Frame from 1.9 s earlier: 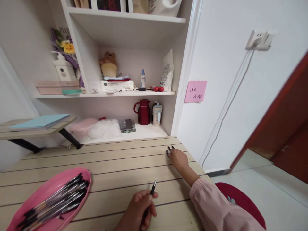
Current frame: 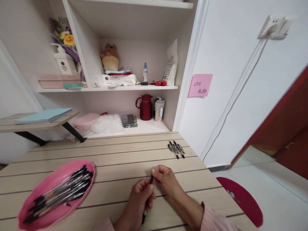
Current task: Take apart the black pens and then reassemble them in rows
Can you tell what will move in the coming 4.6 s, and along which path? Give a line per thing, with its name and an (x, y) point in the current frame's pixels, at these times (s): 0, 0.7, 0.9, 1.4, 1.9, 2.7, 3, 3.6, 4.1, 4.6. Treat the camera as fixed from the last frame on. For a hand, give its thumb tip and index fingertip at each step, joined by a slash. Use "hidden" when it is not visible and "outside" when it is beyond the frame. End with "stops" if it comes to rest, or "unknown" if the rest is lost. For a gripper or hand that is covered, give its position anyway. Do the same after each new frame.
small silver pen tip: hidden hidden hidden (154, 172) (173, 166) hidden hidden hidden hidden hidden
right hand: (152, 169)/(155, 177) (154, 171)/(152, 177) (153, 170)/(152, 176) (159, 163)/(155, 162) (178, 172)/(175, 176) (176, 153)/(175, 154) (176, 151)/(176, 153) (171, 145)/(173, 145) (178, 147)/(179, 150) (178, 155)/(181, 156)

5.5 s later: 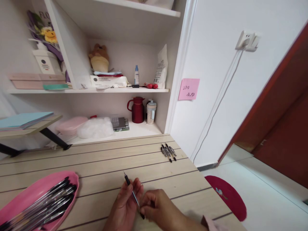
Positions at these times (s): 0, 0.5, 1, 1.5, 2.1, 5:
black pen: (134, 195) (151, 159) (160, 153) (161, 154) (159, 154) (162, 153)
left hand: (134, 187)/(132, 183) (127, 183)/(132, 174) (134, 186)/(137, 182) (134, 186)/(138, 182) (135, 188)/(138, 183) (151, 199)/(153, 195)
right hand: (142, 214)/(144, 216) (157, 169)/(156, 171) (164, 159)/(163, 159) (164, 158)/(164, 158) (163, 160)/(164, 160) (155, 168)/(148, 177)

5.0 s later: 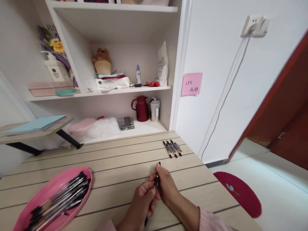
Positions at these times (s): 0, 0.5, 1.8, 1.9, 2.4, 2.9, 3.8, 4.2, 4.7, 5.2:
black pen: (152, 196) (145, 177) stops
clear and black pen cap: (158, 173) (174, 144) (162, 146) stops
left hand: (157, 190)/(159, 187) (148, 169)/(150, 163) (149, 169)/(151, 164) (149, 169)/(151, 164) (149, 169)/(151, 167) (149, 169)/(151, 167) (150, 170)/(150, 169) (150, 167)/(149, 171) stops
right hand: (159, 162)/(154, 171) (172, 146)/(171, 149) (165, 149)/(166, 149) (165, 150)/(167, 149) (172, 143)/(173, 148) (166, 151)/(167, 150) (149, 155)/(152, 162) (150, 155)/(151, 162) stops

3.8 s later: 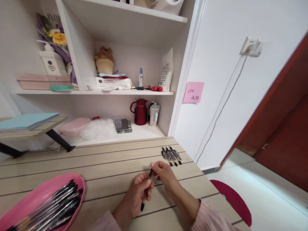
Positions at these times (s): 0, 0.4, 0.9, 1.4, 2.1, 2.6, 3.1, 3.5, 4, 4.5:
black pen: (147, 189) (147, 189) (147, 190) (147, 191) (147, 191) (146, 191) (146, 191) (143, 183) (161, 160) (164, 158)
small silver pen tip: (152, 167) (152, 167) (153, 167) (152, 168) (172, 157) hidden hidden hidden hidden hidden
left hand: (152, 180)/(151, 179) (152, 177)/(151, 181) (152, 177)/(151, 180) (152, 177)/(151, 180) (152, 178)/(151, 181) (152, 179)/(152, 181) (151, 178)/(151, 181) (143, 173)/(142, 173) (140, 171)/(142, 167) (142, 173)/(143, 169)
right hand: (151, 163)/(154, 171) (153, 164)/(153, 170) (153, 165)/(151, 169) (154, 166)/(152, 170) (172, 158)/(170, 158) (169, 162)/(169, 163) (170, 161)/(170, 163) (146, 194)/(148, 197) (166, 167)/(165, 168) (168, 163)/(166, 163)

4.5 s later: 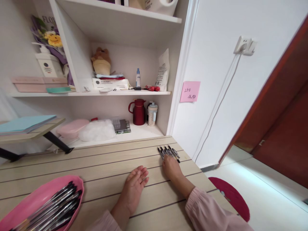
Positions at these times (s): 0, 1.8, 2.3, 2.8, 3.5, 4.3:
black pen: hidden hidden (131, 208) (147, 207) (146, 212) (147, 205)
clear and black pen cap: hidden hidden (139, 179) (152, 179) (162, 158) (158, 155)
right hand: (166, 162)/(164, 161) (150, 199)/(148, 200) (148, 183)/(143, 189) (154, 178)/(150, 184) (163, 161)/(164, 163) (165, 156)/(162, 156)

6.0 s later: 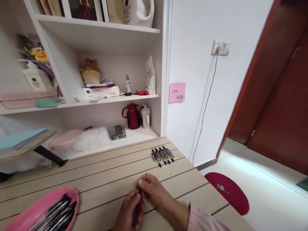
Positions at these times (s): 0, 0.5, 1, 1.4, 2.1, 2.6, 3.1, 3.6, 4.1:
black pen: (138, 209) (136, 213) (136, 214) (136, 213) (136, 212) (136, 213) (131, 198) (140, 173) (152, 161)
small silver pen tip: (141, 186) (140, 183) (155, 167) hidden hidden hidden hidden hidden hidden
left hand: (142, 193)/(142, 199) (140, 195)/(143, 199) (139, 196)/(143, 199) (139, 196)/(143, 199) (140, 195)/(143, 198) (139, 195)/(143, 198) (130, 190)/(128, 189) (125, 188)/(127, 180) (128, 188)/(130, 182)
right hand: (139, 182)/(140, 185) (140, 183)/(140, 187) (155, 167)/(158, 170) (155, 166)/(157, 165) (158, 166)/(159, 167) (156, 164)/(157, 163) (145, 206)/(141, 212) (149, 183)/(147, 187) (157, 169)/(158, 170)

